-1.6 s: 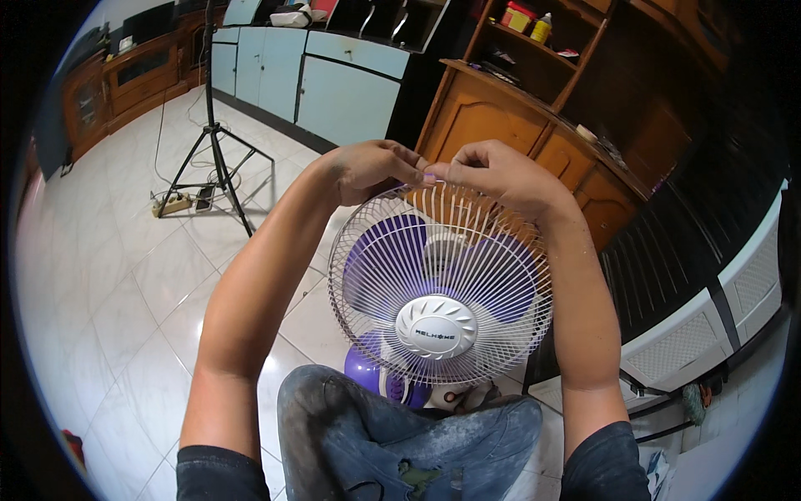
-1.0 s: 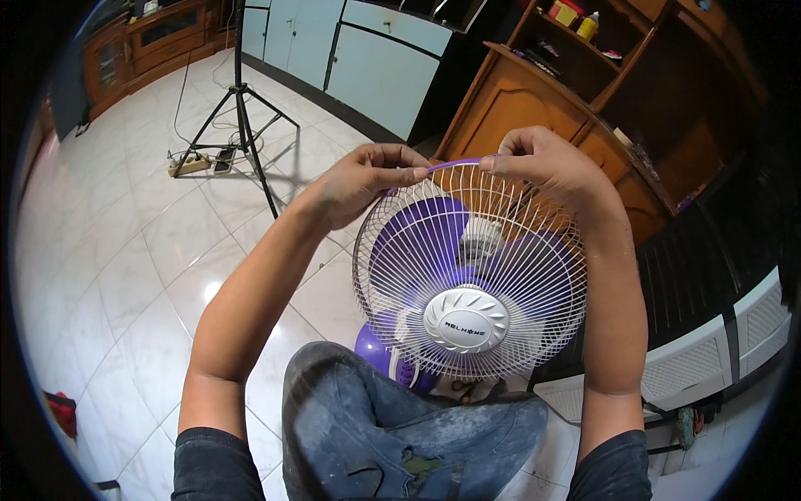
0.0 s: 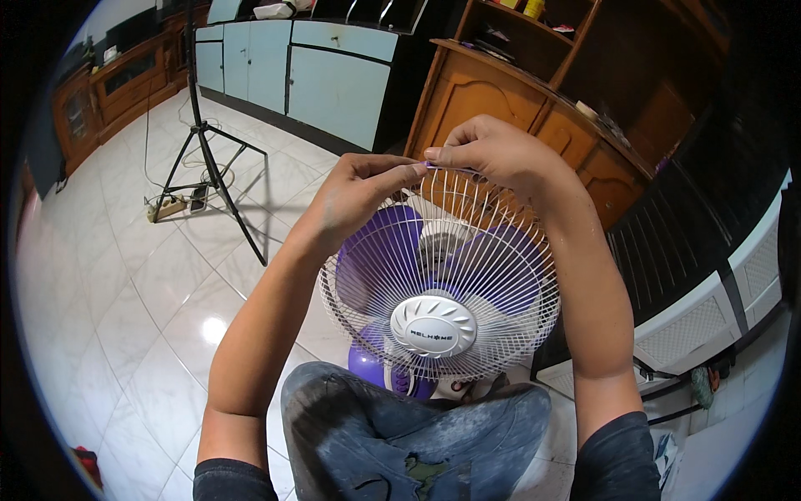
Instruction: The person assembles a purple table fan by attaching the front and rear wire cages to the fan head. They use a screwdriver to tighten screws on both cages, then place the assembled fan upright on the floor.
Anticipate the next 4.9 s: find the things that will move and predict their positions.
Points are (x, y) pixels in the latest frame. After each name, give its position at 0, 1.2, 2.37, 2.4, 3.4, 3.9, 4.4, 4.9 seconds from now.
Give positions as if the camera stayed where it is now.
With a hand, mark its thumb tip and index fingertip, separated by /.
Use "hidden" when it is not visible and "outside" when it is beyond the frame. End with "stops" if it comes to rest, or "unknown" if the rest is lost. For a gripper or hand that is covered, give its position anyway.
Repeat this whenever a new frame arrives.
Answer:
purple table fan: (436, 286) (438, 286) (441, 282) (441, 283) (460, 283) (462, 288) (483, 298) (479, 297)
left hand: (418, 168)/(418, 169) (412, 167)/(416, 167) (437, 164)/(440, 160) (438, 164)/(440, 159) (487, 192)/(449, 170) (469, 169)/(451, 171) (509, 187)/(483, 177) (501, 178)/(479, 177)
right hand: (420, 154)/(447, 170) (462, 165)/(466, 172) (449, 159)/(457, 170) (448, 157)/(457, 169) (512, 190)/(505, 196) (498, 192)/(492, 197) (522, 217)/(510, 211) (523, 214)/(516, 205)

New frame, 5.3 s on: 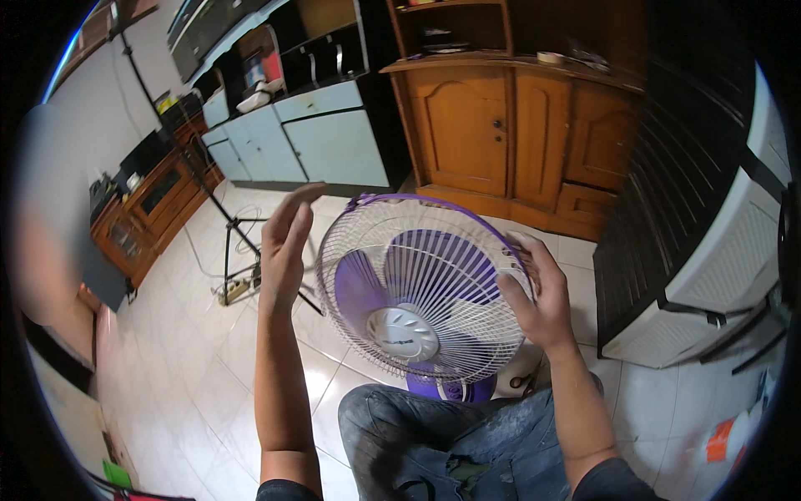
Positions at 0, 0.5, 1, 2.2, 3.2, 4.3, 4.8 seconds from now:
red and white screwdriver: (561, 357) (561, 357) (561, 357) (561, 357) (575, 338) (440, 214) (441, 210)
left hand: (310, 210)/(326, 196) (354, 281)/(324, 246) (322, 299)/(311, 268) (429, 416)/(423, 395) (469, 399)/(455, 375) (388, 406)/(382, 399) (375, 404)/(373, 402)
right hand: (488, 283)/(503, 240) (502, 308)/(514, 255) (565, 321)/(567, 302) (583, 359)/(586, 350) (574, 356)/(577, 352) (428, 247)/(429, 237) (426, 236)/(436, 231)

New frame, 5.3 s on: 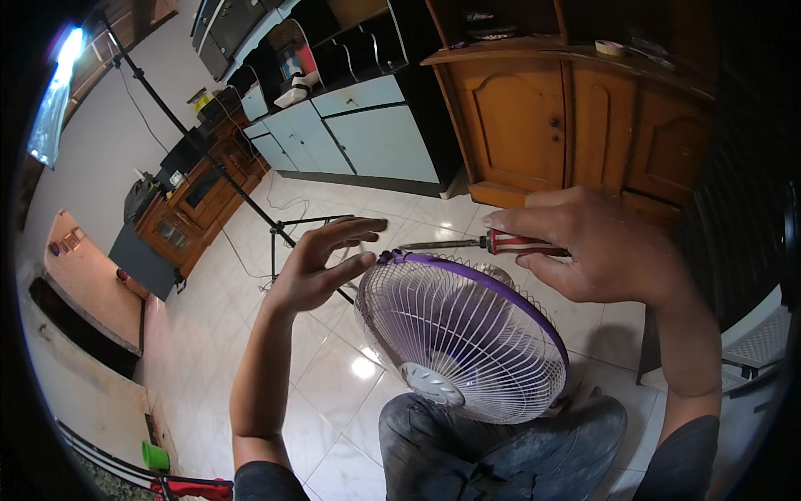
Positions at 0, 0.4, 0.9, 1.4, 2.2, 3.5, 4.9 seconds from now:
red and white screwdriver: (494, 243) (490, 239) (472, 228) (488, 243) (484, 238) (500, 238) (483, 246)
left hand: (374, 263)/(381, 229) (389, 265)/(399, 250) (390, 261)/(401, 252) (392, 260)/(400, 252) (392, 260)/(401, 253) (403, 265)/(406, 260) (401, 255)/(401, 253)
right hand: (531, 261)/(517, 234) (526, 258)/(527, 242) (505, 237)/(486, 225) (536, 265)/(515, 242) (531, 259)/(510, 223) (533, 261)/(552, 227) (544, 282)/(524, 228)

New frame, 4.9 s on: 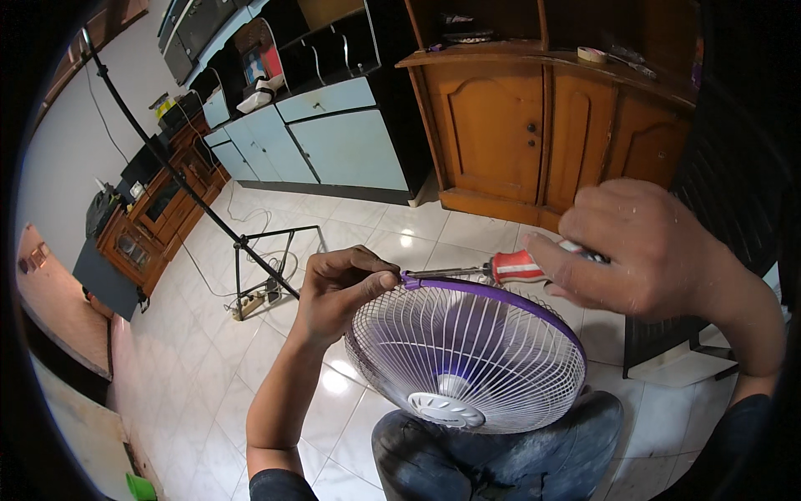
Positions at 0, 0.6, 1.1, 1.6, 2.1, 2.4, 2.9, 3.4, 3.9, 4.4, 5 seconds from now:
purple table fan: (466, 356) (469, 357) (471, 355) (474, 353) (473, 354) (470, 350) (446, 354) (446, 354) (422, 343) (400, 338) (438, 340)
red and white screwdriver: (507, 267) (513, 269) (505, 260) (505, 264) (498, 264) (537, 251) (634, 425) (637, 423) (625, 428) (642, 419) (643, 418)
left hand: (395, 277)/(394, 274) (395, 277)/(396, 273) (400, 278)/(397, 274) (400, 275)/(399, 274) (398, 277)/(396, 274) (392, 278)/(395, 257) (303, 407)/(304, 397) (462, 428)/(446, 403) (469, 371)/(456, 357) (455, 373)/(445, 356) (460, 371)/(446, 357)
right hand: (563, 298)/(544, 244) (554, 282)/(557, 243) (557, 282)/(555, 237) (564, 299)/(557, 238) (543, 295)/(552, 256) (574, 252)/(581, 235) (631, 432)/(638, 429) (634, 432)/(648, 428) (623, 446)/(633, 437) (648, 422)/(653, 415) (471, 322)/(481, 262)

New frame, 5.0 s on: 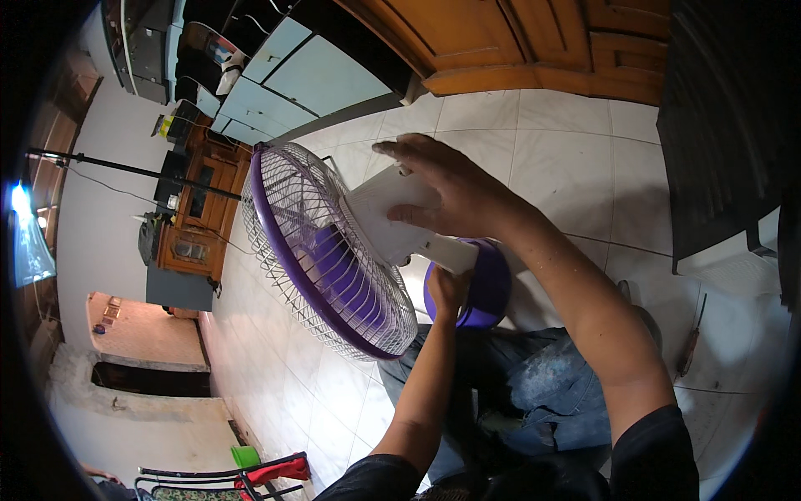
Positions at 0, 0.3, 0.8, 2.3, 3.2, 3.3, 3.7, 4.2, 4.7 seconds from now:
purple table fan: (363, 244) (365, 241) (364, 242) (370, 216) (369, 214) (382, 234) stops
red and white screwdriver: (690, 344) (690, 344) (690, 344) (690, 344) (690, 344) (690, 344) (690, 344) (636, 287) (656, 247)
left hand: (473, 270)/(457, 255) (473, 274)/(455, 257) (473, 273)/(456, 256) (470, 247)/(446, 238) (477, 255)/(434, 246) (492, 283)/(443, 256) (443, 353)/(438, 309) (372, 385)/(363, 348) (421, 453)/(397, 443)
right hand: (395, 216)/(385, 145) (416, 235)/(390, 163) (426, 239)/(396, 163) (407, 175)/(392, 147) (589, 165)/(579, 142) (632, 287)/(647, 255) (671, 331)/(694, 327) (627, 301)/(635, 294) (582, 482)/(589, 471)

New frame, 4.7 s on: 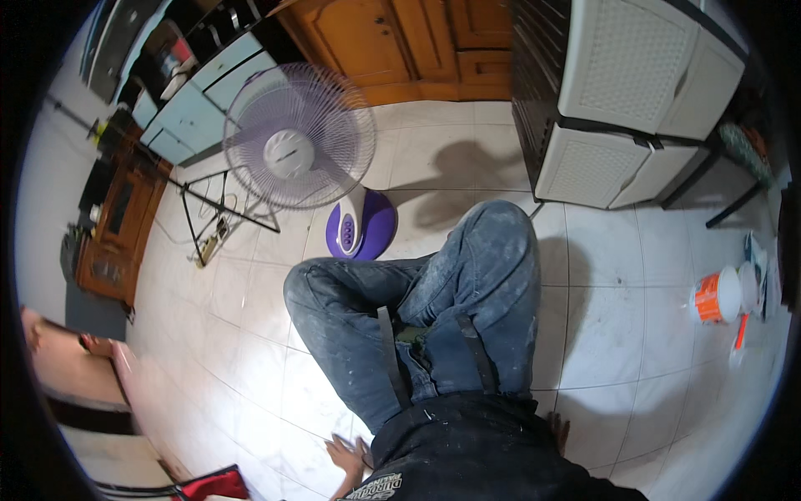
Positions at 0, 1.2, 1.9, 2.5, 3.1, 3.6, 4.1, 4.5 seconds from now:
left hand: (359, 440)/(331, 434) (416, 433)/(390, 434) (404, 437)/(375, 439) (305, 404)/(295, 397) (200, 215)/(208, 219) (475, 209)/(467, 208) (757, 288)/(746, 283) unknown
right hand: (539, 431)/(541, 416) (296, 174)/(306, 173) (145, 334)/(140, 323) (200, 162)/(203, 159) unknown

